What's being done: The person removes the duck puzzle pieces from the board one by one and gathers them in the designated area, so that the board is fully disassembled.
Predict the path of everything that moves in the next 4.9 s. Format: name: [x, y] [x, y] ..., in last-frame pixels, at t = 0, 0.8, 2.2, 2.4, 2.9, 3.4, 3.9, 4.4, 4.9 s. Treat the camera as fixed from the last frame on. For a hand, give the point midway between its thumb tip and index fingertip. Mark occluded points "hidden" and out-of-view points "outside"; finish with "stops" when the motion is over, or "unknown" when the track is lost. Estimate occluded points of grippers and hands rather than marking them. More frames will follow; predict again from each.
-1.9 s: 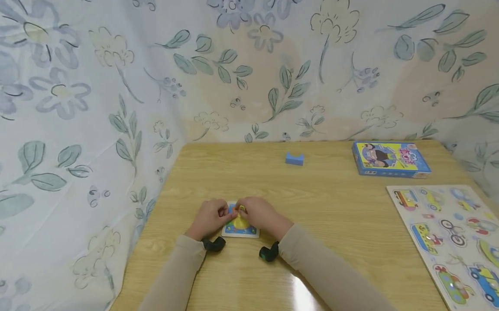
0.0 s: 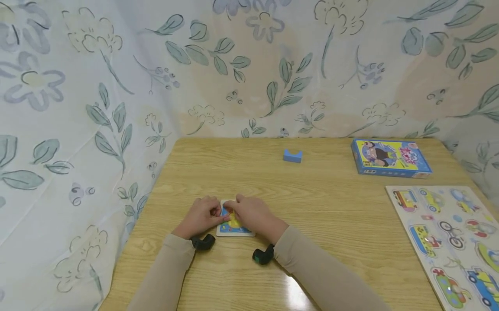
blue and orange duck beak puzzle piece: [226, 210] [226, 209] [275, 196] stops
right hand: [229, 210] [229, 210] [275, 191] [278, 195] [261, 195] [234, 211] stops

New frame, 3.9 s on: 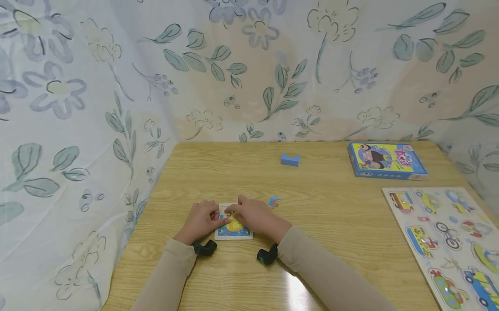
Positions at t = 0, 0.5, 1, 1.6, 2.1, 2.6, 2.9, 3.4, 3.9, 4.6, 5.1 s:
yellow duck head puzzle piece: [232, 213] [232, 212] [233, 211] [288, 193] [291, 202] [288, 201] [286, 200] [290, 201] [294, 200] stops
blue and green corner puzzle piece: [245, 210] [245, 210] [245, 210] [245, 210] [245, 210] [245, 210] [245, 210] [245, 210] [245, 210] [244, 210] [273, 191]
right hand: [230, 215] [230, 213] [230, 212] [285, 195] [289, 203] [273, 207] [282, 202] [290, 203] [244, 210] [239, 214] [269, 194]

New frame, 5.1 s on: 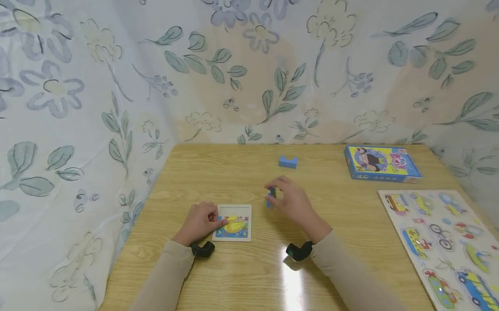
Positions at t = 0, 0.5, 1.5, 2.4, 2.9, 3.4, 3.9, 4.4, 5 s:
blue and green corner puzzle piece: [272, 192] [315, 200] stops
blue and yellow duck chest puzzle piece: hidden hidden [223, 221] [230, 210] [270, 221] [269, 222] [273, 222] stops
yellow duck body puzzle piece: [232, 222] [232, 222] [232, 222] [232, 222] [232, 222] [232, 222] [232, 222] [232, 221] [237, 210]
right hand: [268, 195] [309, 202] [223, 219] [233, 208] [273, 221] [269, 224] [231, 217] [230, 221] [238, 209]

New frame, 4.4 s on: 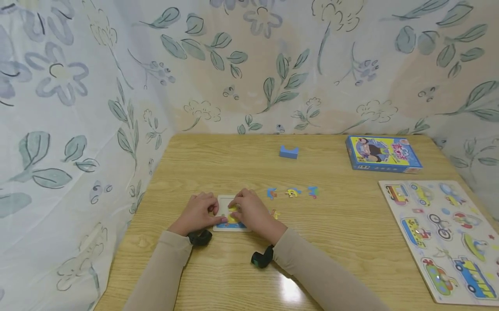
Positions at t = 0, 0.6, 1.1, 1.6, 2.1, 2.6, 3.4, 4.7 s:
yellow duck body puzzle piece: [232, 212] [238, 201] [298, 214] [294, 209] stops
pink and yellow duck tail puzzle piece: [244, 211] [244, 211] [244, 211] [244, 211] [244, 211] [241, 209] [317, 214] [317, 214]
right hand: [230, 212] [239, 201] [296, 213] [291, 211] [243, 212] [244, 210] [320, 214] [223, 222]

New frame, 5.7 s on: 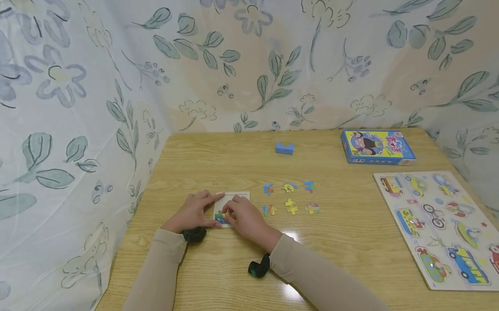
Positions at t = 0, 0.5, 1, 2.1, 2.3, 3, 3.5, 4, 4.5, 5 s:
blue water corner puzzle piece with green spot: [220, 218] [220, 217] [226, 210] [270, 234] [268, 233] hidden hidden [271, 234] [271, 234] hidden
yellow and blue duck belly puzzle piece: [230, 219] [230, 219] [230, 219] [230, 219] [230, 219] [229, 217] [233, 217] [297, 237] [296, 232] [299, 231]
right hand: [225, 217] [224, 216] [231, 210] [273, 236] [266, 232] [230, 219] [235, 220] [298, 236] [296, 233] [248, 220]

